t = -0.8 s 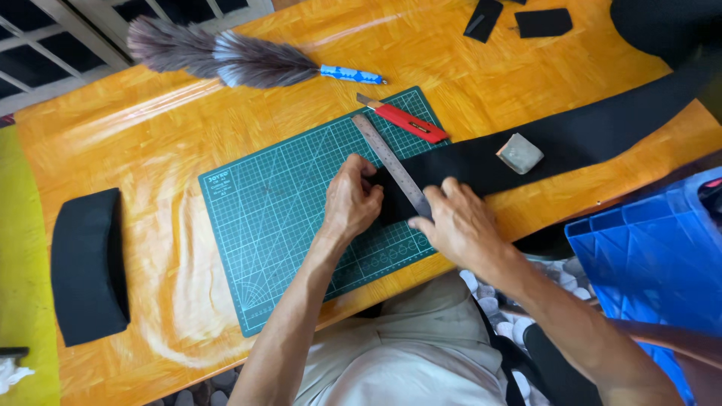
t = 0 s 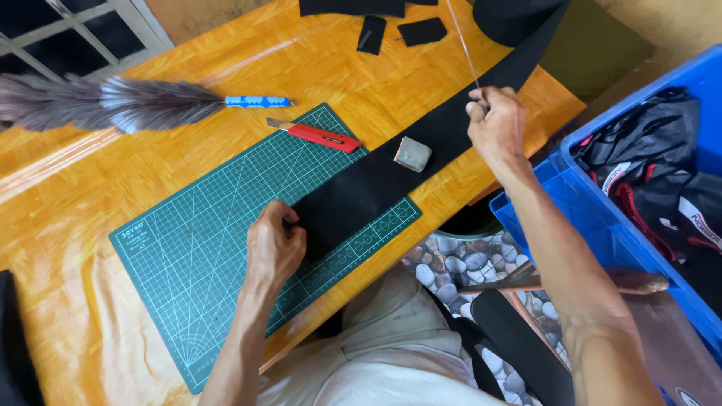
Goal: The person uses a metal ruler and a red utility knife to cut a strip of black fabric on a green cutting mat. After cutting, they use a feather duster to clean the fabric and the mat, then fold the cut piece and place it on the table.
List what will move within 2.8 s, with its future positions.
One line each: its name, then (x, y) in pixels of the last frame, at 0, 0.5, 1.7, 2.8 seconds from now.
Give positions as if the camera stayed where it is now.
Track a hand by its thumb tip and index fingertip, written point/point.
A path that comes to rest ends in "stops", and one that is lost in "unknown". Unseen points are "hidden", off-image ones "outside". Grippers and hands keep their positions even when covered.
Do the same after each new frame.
metal ruler: (464, 47) (445, 63) (336, 122) (204, 209)
long black fabric strip: (444, 130) (421, 159) (362, 193) (354, 197)
small square metal weight: (413, 155) (386, 183) (324, 219) (304, 234)
left hand: (296, 232)/(296, 222) (262, 271)/(262, 260) (195, 311)/(202, 295) (176, 323)/(191, 305)
right hand: (470, 105)/(472, 97) (462, 107)/(459, 105) (373, 167)/(380, 144) (311, 252)/(298, 215)

